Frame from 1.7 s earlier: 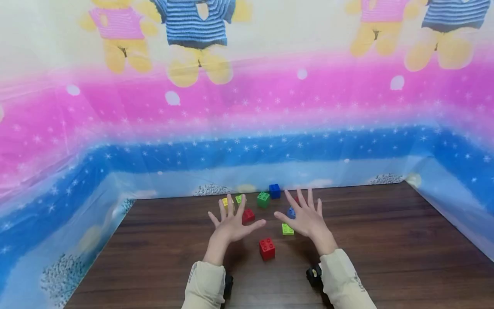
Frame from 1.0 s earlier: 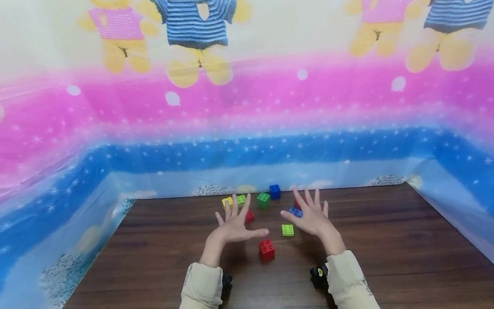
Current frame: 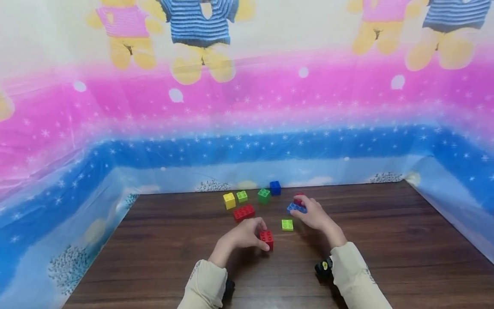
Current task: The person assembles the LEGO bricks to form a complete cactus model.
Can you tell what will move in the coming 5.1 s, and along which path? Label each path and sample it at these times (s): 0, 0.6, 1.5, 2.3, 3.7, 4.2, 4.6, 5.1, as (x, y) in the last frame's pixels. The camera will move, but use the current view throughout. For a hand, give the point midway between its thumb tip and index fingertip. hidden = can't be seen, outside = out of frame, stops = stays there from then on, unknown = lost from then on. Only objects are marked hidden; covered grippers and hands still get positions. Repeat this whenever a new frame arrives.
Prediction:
red square brick: (266, 239) (268, 238) (269, 235) (269, 231) (267, 229) (267, 231) (267, 231) (267, 235)
long light blue brick: (296, 209) (296, 209) (296, 209) (298, 209) (292, 205) (277, 214) (276, 218) (273, 222)
left hand: (262, 235) (264, 235) (266, 232) (265, 228) stops
right hand: (287, 202) (287, 204) (287, 207) (289, 204) (282, 200) (267, 210) (265, 214) (261, 217)

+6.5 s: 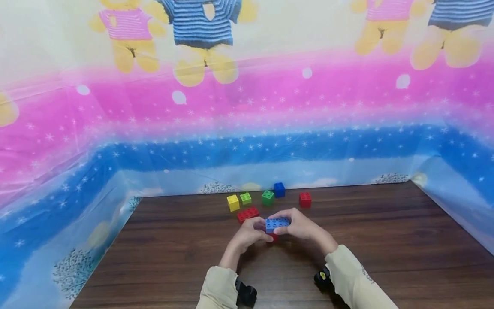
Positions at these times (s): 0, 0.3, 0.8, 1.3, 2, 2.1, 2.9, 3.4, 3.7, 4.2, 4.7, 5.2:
yellow square brick: (233, 203) (233, 203) (233, 203) (233, 203) (233, 203) (233, 203) (227, 201) (222, 200) stops
left hand: (266, 229) (267, 229) (266, 228) (266, 228) (263, 224) (261, 221) (243, 194) (242, 192) (240, 193) (243, 194) (244, 194) (243, 190)

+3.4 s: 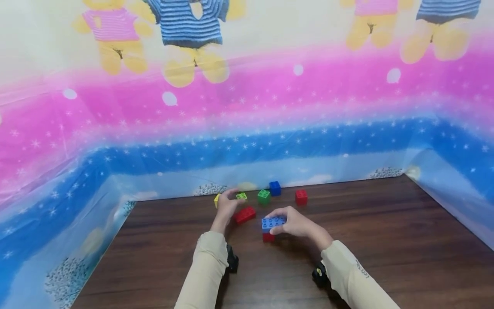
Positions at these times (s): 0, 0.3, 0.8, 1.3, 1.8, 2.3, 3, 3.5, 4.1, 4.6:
lime green square brick: (242, 197) (242, 197) (242, 197) (242, 197) (241, 192) (249, 184) (259, 204) (262, 213) stops
left hand: (237, 192) (235, 193) (239, 194) (239, 194) (239, 190) (247, 183) (257, 202) (261, 212) stops

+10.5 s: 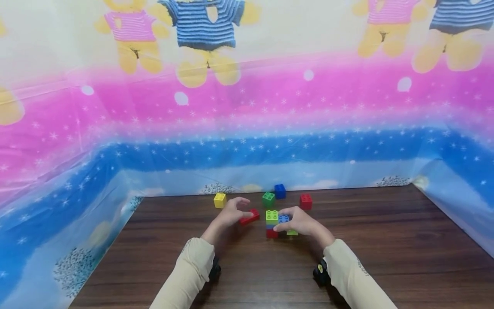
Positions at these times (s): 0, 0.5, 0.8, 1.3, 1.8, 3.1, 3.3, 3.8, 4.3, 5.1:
long red brick: (249, 217) (252, 215) (251, 215) (251, 215) (250, 212) (265, 207) (264, 207) (268, 210) stops
left hand: (247, 205) (249, 211) (248, 212) (248, 212) (247, 207) (264, 204) (265, 206) (268, 209) stops

